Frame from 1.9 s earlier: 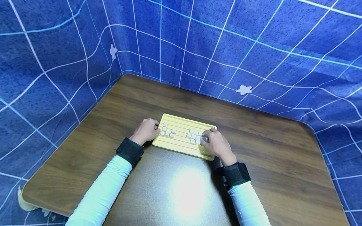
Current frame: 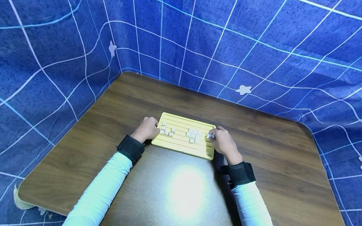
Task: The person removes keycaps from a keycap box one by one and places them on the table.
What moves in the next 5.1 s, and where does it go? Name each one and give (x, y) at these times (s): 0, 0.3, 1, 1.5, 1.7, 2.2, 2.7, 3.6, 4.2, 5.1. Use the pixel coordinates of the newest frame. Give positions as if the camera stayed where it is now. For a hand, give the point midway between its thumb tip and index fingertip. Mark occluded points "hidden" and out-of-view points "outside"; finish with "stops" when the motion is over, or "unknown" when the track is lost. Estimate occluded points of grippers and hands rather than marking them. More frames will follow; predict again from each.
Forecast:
white keycap: (210, 136) (219, 136) (237, 142) (238, 145) (238, 145) (238, 145) hidden hidden (239, 147) (239, 147)
right hand: (206, 137) (214, 137) (233, 142) (235, 144) (235, 145) (235, 145) (234, 141) (210, 131) (195, 130) (195, 134)

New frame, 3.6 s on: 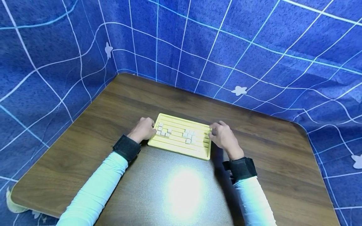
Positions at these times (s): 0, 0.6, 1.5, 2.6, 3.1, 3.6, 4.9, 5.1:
white keycap: (195, 133) (195, 133) (195, 133) (198, 133) (209, 132) (219, 135) (225, 138) (224, 138)
right hand: (206, 131) (191, 131) (192, 135) (196, 133) (205, 132) (216, 136) (222, 139) (222, 138)

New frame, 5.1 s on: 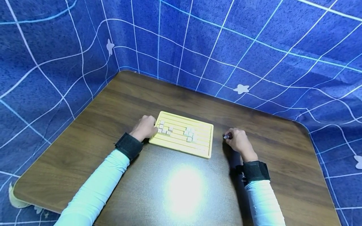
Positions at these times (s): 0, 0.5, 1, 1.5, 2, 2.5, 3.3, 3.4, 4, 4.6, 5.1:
white keycap: (189, 139) (189, 139) (189, 139) (189, 139) (189, 139) (190, 139) (189, 139) (189, 139) (193, 137) (205, 135) (220, 139)
right hand: (223, 137) (219, 134) (208, 131) (194, 133) (189, 139) (185, 139) (185, 140) (184, 140) (188, 138) (200, 136) (216, 140)

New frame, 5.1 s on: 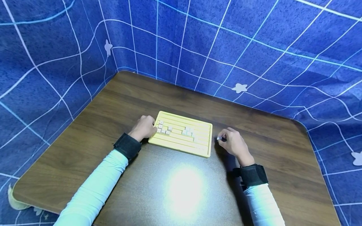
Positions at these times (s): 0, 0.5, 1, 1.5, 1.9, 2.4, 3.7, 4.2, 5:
right hand: (215, 139) (216, 141) (216, 142) (215, 139) (207, 137) (196, 137) (191, 140) (191, 140) (198, 140)

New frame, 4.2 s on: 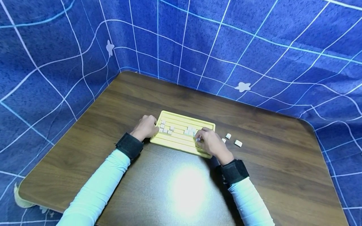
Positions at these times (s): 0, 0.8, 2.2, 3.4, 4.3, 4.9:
white keycap: (199, 139) (205, 139) (229, 142) stops
right hand: (193, 140) (200, 140) (224, 144) (223, 141) (193, 134) (191, 135)

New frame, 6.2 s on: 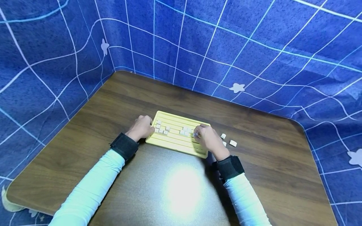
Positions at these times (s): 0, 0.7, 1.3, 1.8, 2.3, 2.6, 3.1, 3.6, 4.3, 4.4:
white keycap: (196, 134) (209, 135) (216, 136) (215, 136) (215, 136) (215, 135) hidden hidden (216, 136) (216, 136)
right hand: (191, 135) (203, 136) (209, 137) (211, 137) (211, 137) (210, 135) (202, 132) (190, 128) (186, 131) (186, 131)

